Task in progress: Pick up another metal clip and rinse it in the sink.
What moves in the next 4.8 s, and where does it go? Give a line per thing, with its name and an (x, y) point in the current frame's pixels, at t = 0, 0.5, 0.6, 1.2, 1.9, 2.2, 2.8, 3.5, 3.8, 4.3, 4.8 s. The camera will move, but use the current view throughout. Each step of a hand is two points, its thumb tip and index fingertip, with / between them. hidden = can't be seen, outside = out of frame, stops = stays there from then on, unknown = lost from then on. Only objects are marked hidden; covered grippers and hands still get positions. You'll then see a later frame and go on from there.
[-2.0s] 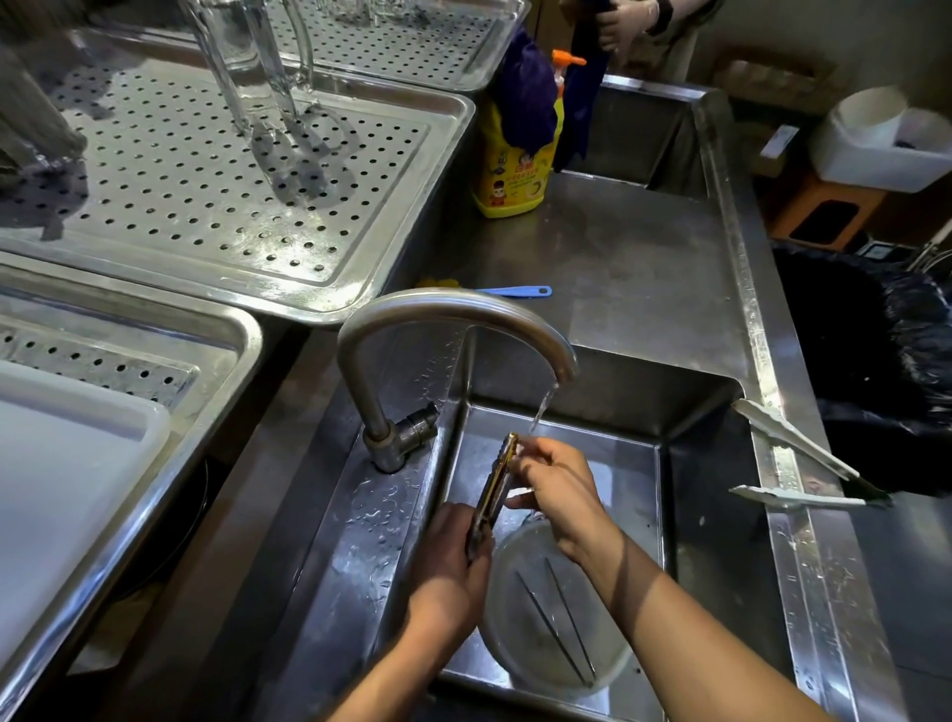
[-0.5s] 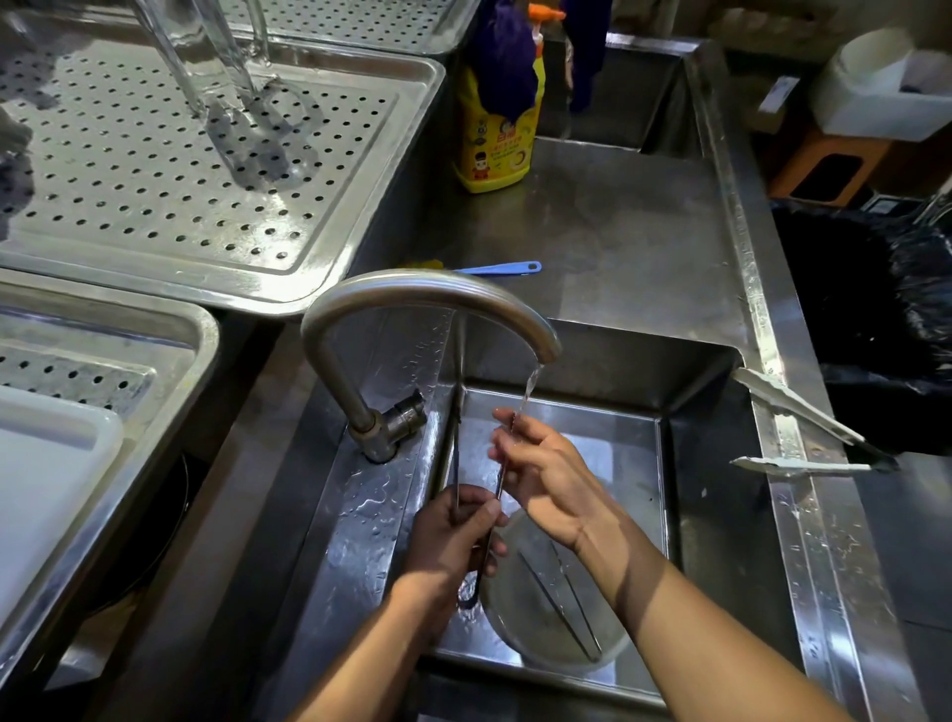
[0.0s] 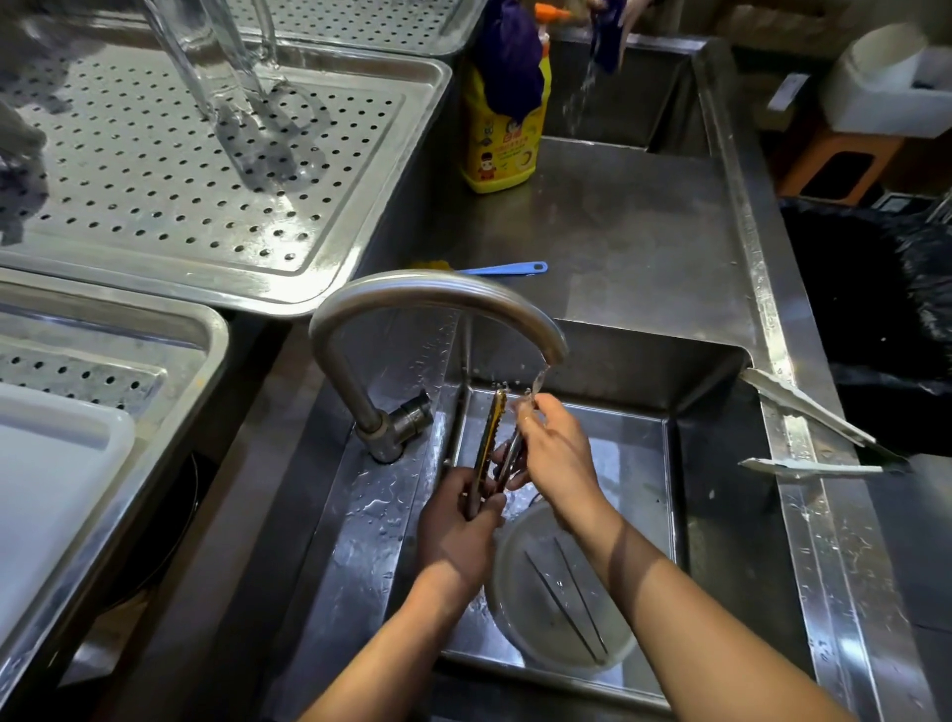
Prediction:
metal tongs: (489, 466) (487, 494) (499, 490) (516, 435) (492, 472) (486, 480) (483, 484) (489, 489) (486, 488) (494, 499) (503, 472)
left hand: (496, 498)/(490, 495) (510, 499)/(500, 496) (517, 480)/(516, 491) (503, 403)/(537, 421) (515, 447)/(524, 447) (518, 465)/(522, 472) (499, 490)/(504, 490) (502, 494)/(504, 503) (500, 488)/(506, 493) (498, 480)/(514, 469) (508, 492)/(533, 486)
right hand: (519, 407)/(506, 411) (524, 404)/(512, 420) (538, 387)/(522, 418) (512, 430)/(505, 427) (535, 423)/(526, 425) (518, 410)/(508, 426) (525, 431)/(508, 429) (526, 435)/(510, 439) (521, 425)/(507, 429) (529, 414)/(516, 410) (530, 415)/(514, 418)

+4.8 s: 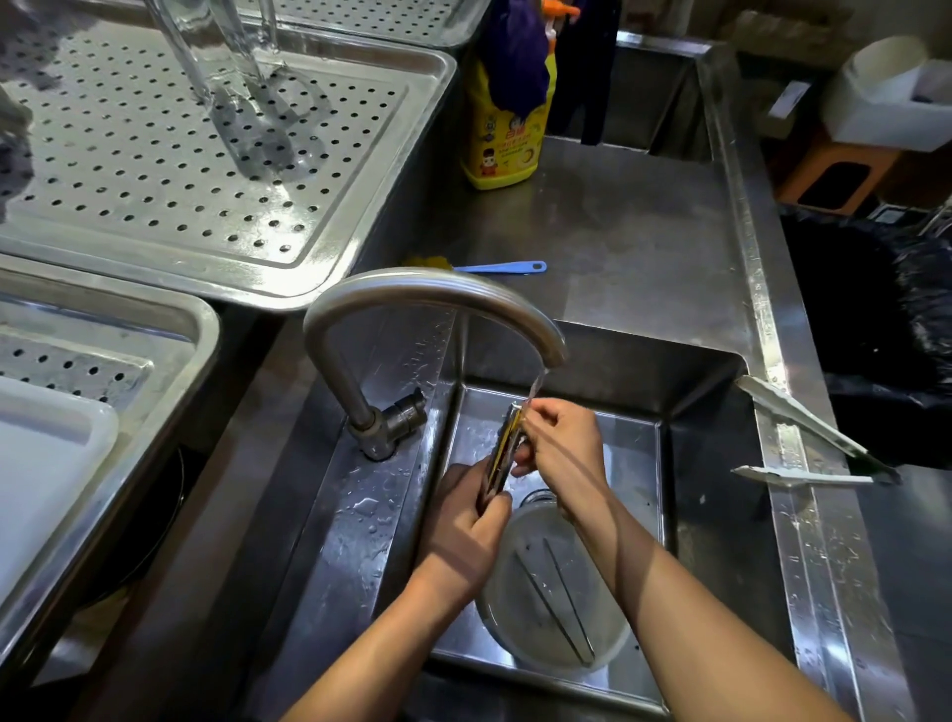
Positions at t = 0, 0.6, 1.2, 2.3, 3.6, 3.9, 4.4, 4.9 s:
metal tongs: (497, 473) (493, 475) (477, 502) (481, 500) (536, 439) (519, 456) (547, 470) (517, 472)
left hand: (502, 494)/(527, 489) (497, 500)/(507, 513) (501, 478)/(502, 510) (477, 461)/(505, 484) (525, 374)/(556, 401) (521, 380)/(556, 421) (538, 397)/(574, 422) (519, 441)/(538, 455)
right hand: (526, 416)/(510, 418) (515, 433)/(498, 422) (510, 451)/(495, 440) (516, 413)/(510, 428) (531, 391)/(531, 430) (521, 393)/(507, 427) (568, 428)/(581, 410) (541, 427)/(535, 420)

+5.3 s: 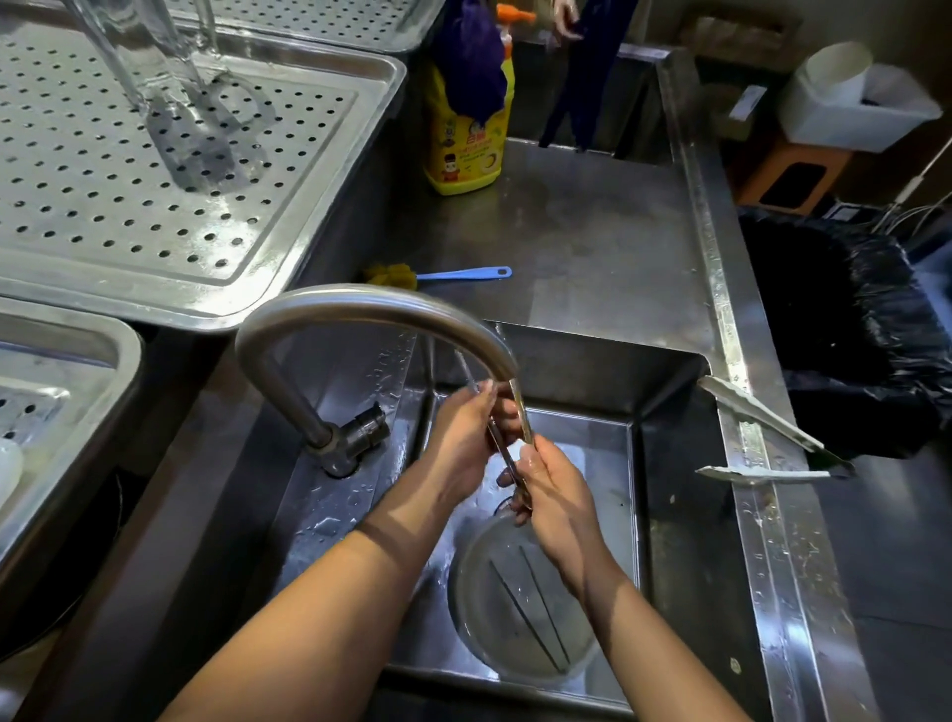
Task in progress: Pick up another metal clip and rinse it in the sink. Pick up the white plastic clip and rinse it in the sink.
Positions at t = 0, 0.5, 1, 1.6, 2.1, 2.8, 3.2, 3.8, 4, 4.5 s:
metal tongs: (504, 427) (476, 426) (466, 402) (475, 426) (531, 579) (532, 603) stops
left hand: (488, 381)/(505, 391) (441, 419)/(457, 426) (381, 556)/(394, 518) (373, 547)/(373, 496) (367, 550)/(372, 493) (368, 549)/(373, 491) (369, 551)/(372, 495) (366, 539)/(370, 495) stops
right hand: (518, 451)/(501, 441) (494, 391)/(447, 423) (459, 366)/(464, 397) (461, 419)/(456, 428) (510, 576)/(542, 589) (517, 598)/(543, 594) (554, 562)/(564, 540) (752, 499)/(786, 408) (748, 499)/(787, 411) (729, 479)/(780, 441)

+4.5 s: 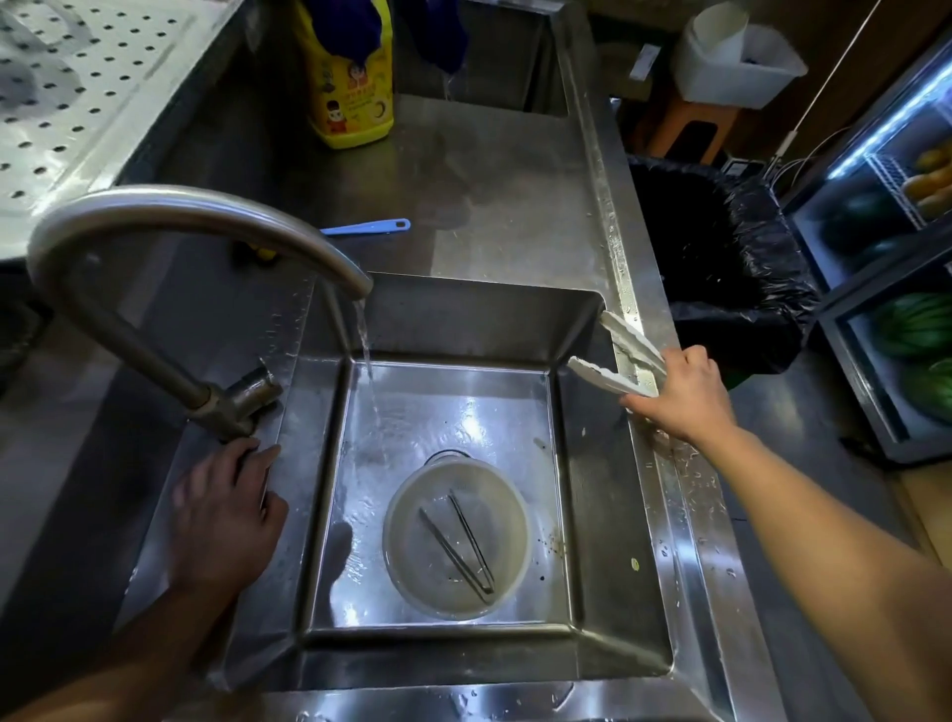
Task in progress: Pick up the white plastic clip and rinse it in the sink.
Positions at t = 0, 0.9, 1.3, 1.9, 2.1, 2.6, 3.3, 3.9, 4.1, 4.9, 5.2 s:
white plastic tongs: (646, 375) (440, 494) (391, 493) (385, 477) (387, 481) (377, 462) (371, 449) (367, 444) (380, 438) (397, 452) (436, 432)
left hand: (269, 500)/(268, 455) (428, 562)/(451, 515) (397, 563)/(415, 520) (383, 545)/(403, 506) (387, 544)/(407, 506) (380, 519)/(399, 484) (384, 505)/(402, 465) (385, 506)/(399, 467) (388, 492)/(400, 459) (392, 443)/(395, 459) (410, 428)/(435, 469)
right hand: (622, 401)/(664, 361) (423, 498)/(438, 506) (405, 452)/(399, 453) (389, 414)/(390, 420) (398, 378)/(401, 410) (374, 401)/(382, 402) (360, 384)/(373, 398) (348, 445)/(367, 417) (360, 387)/(379, 400) (429, 437)/(444, 443) (414, 450)/(412, 430)

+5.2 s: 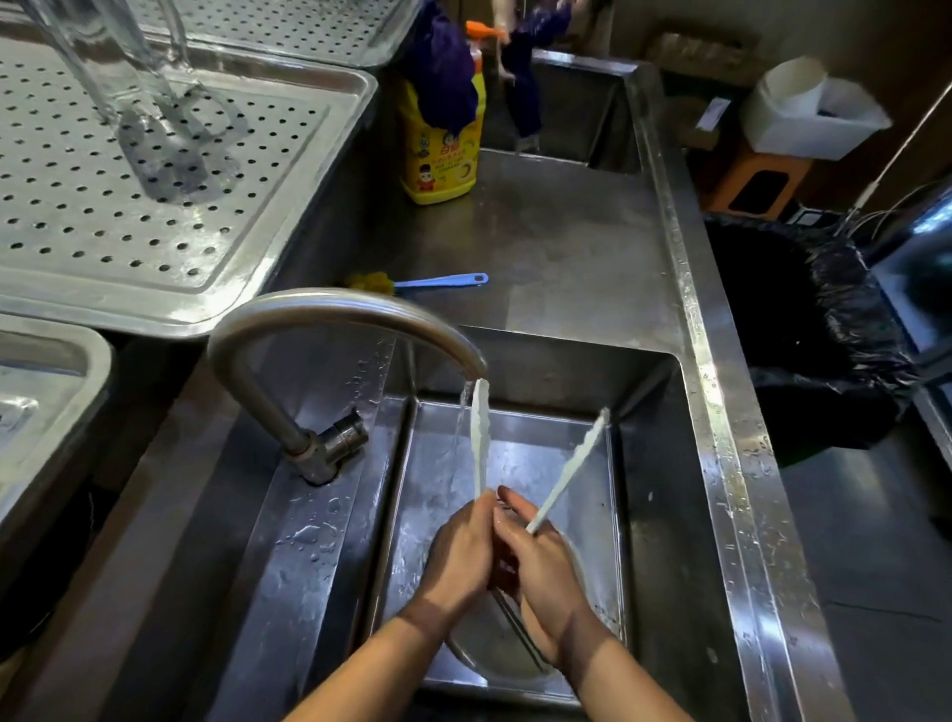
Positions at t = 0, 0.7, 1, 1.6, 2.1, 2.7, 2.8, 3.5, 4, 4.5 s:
white plastic tongs: (513, 494) (505, 501) (504, 511) (501, 506) (500, 489) (487, 487) (488, 480) (457, 498) (436, 523) (430, 525)
left hand: (490, 490)/(511, 532) (463, 422)/(472, 449) (457, 457)/(474, 448) (467, 448)/(476, 430) (486, 463)/(483, 453) (475, 422)/(483, 436) (479, 425)/(482, 439) (465, 545)/(482, 508) (431, 572)/(426, 499) (424, 572)/(423, 510)
right hand: (493, 513)/(491, 491) (497, 566)/(489, 541) (500, 577)/(490, 545) (484, 570)/(477, 527) (475, 537)/(462, 498) (466, 516)/(456, 508) (467, 506)/(459, 503) (480, 467)/(486, 456) (466, 438)/(457, 444) (464, 439)/(462, 449)

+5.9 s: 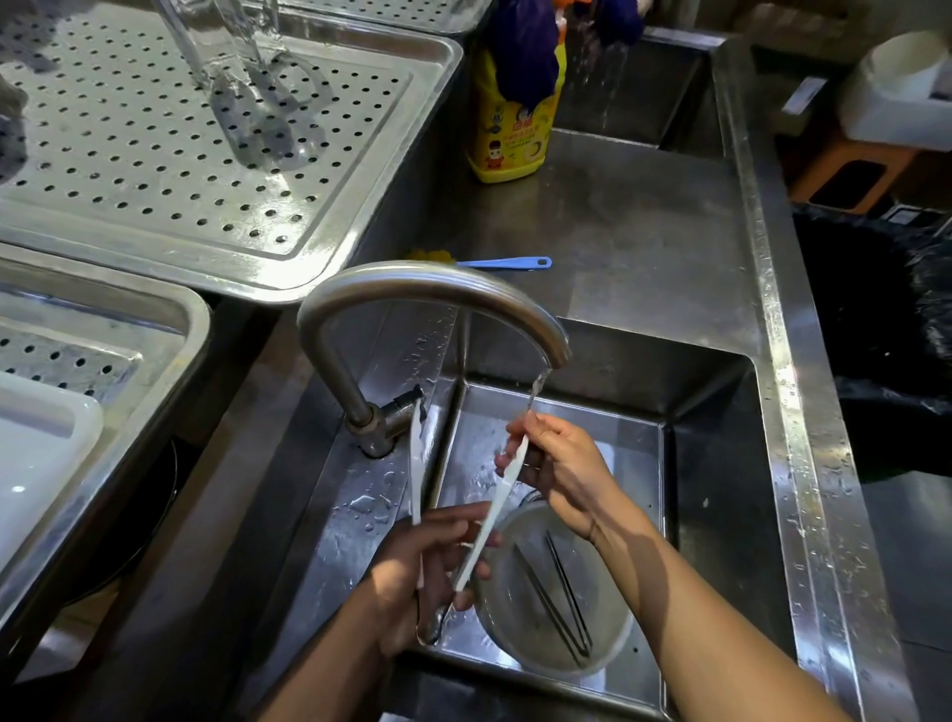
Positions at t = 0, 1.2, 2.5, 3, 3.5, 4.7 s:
white plastic tongs: (451, 529) (497, 490) (543, 447) (551, 439) (523, 420) (537, 459)
left hand: (479, 544)/(499, 527) (523, 486)/(521, 454) (530, 412)/(561, 426) (554, 389)/(560, 400) (521, 394)/(541, 401) (507, 384)/(519, 393)
right hand: (522, 407)/(509, 433) (516, 391)/(508, 386) (525, 451)/(534, 422) (542, 429)/(534, 418) (523, 407)/(512, 414) (543, 477)/(537, 458)

